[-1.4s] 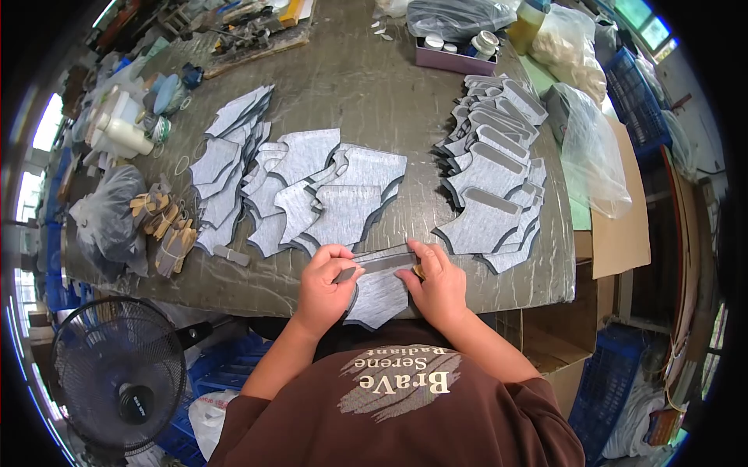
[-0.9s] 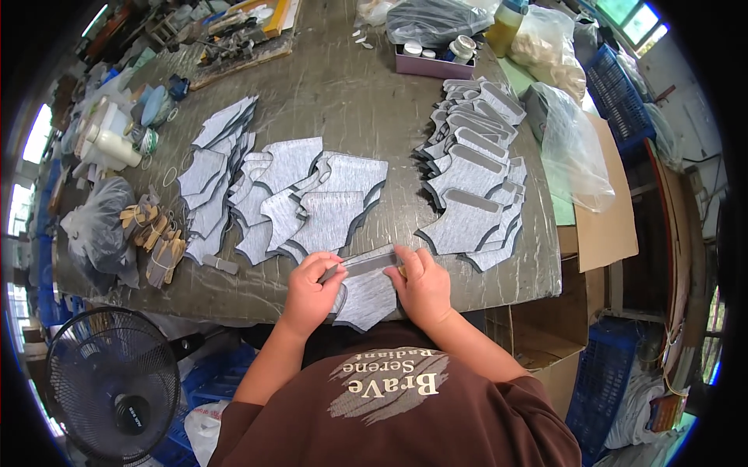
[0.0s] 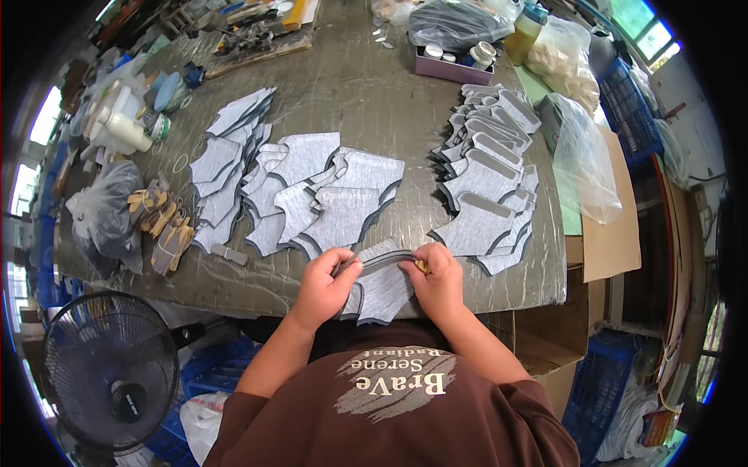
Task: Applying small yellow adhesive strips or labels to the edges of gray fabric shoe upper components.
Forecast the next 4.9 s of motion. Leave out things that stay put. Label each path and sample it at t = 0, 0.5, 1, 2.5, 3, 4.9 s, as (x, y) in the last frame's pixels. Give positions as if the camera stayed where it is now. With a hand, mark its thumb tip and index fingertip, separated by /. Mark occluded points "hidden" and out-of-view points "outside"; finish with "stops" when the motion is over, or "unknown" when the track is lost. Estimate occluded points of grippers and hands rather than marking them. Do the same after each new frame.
gray fabric shoe upper piece: (383, 290) (381, 297) (476, 255) (489, 243) stops
gray fabric shoe upper piece: (378, 250) (378, 250) (378, 250) (378, 250) (372, 282) (419, 285)
dark gray adhesive strip: (383, 258) (383, 264) (478, 228) stops
dark gray adhesive strip: hidden hidden hidden (379, 272) (366, 258) (423, 260)
bunch of yellow backing papers: (422, 266) hidden hidden (428, 284) hidden hidden
left hand: (358, 267)/(354, 261) (363, 251)/(363, 261) (349, 251)/(351, 234) (350, 278)/(347, 273) (343, 267)/(342, 267) (347, 260)/(346, 268)
right hand: (401, 267)/(415, 257) (413, 281)/(412, 280) (496, 229)/(500, 214) (432, 242)/(430, 248) (390, 279)/(391, 270) (447, 264)/(440, 253)

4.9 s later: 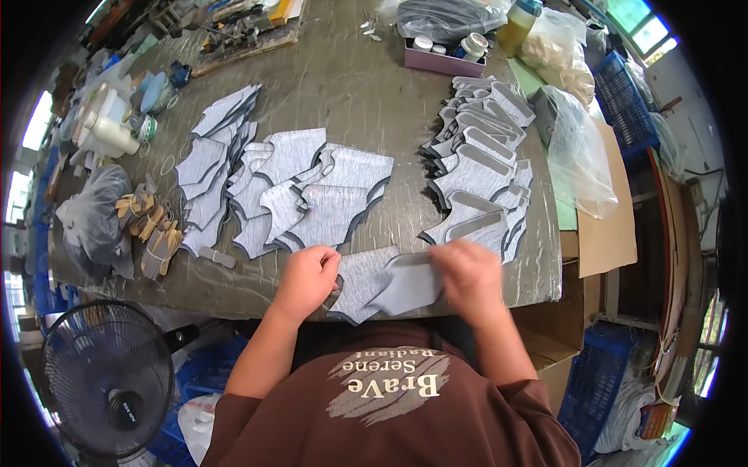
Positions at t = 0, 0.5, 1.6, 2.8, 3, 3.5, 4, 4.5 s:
gray fabric shoe upper piece: (411, 285) (468, 243) (468, 243) (468, 243) (468, 243) (468, 243) (468, 243) hidden
gray fabric shoe upper piece: (360, 281) (360, 281) (360, 281) (360, 281) (360, 281) (366, 288) (372, 303) (462, 246)
dark gray adhesive strip: (415, 259) (474, 215) (474, 215) (474, 215) (474, 215) (474, 215) (474, 215) hidden
dark gray adhesive strip: hidden hidden hidden (368, 260) (369, 259) (368, 258) (376, 279) (468, 220)
left hand: (338, 260)/(337, 268) (401, 314)/(362, 226) (364, 312)/(372, 240) (344, 262)/(343, 264) (344, 261)/(344, 263) (346, 263)/(343, 261) (351, 280)/(351, 266) (349, 226)/(347, 183)
right hand: (439, 264)/(432, 253) (365, 280)/(363, 273) (363, 286)/(365, 284) (392, 289)/(387, 276) (394, 290)/(387, 276) (396, 290)/(390, 275) (404, 280)/(397, 272) (584, 284)/(581, 279)

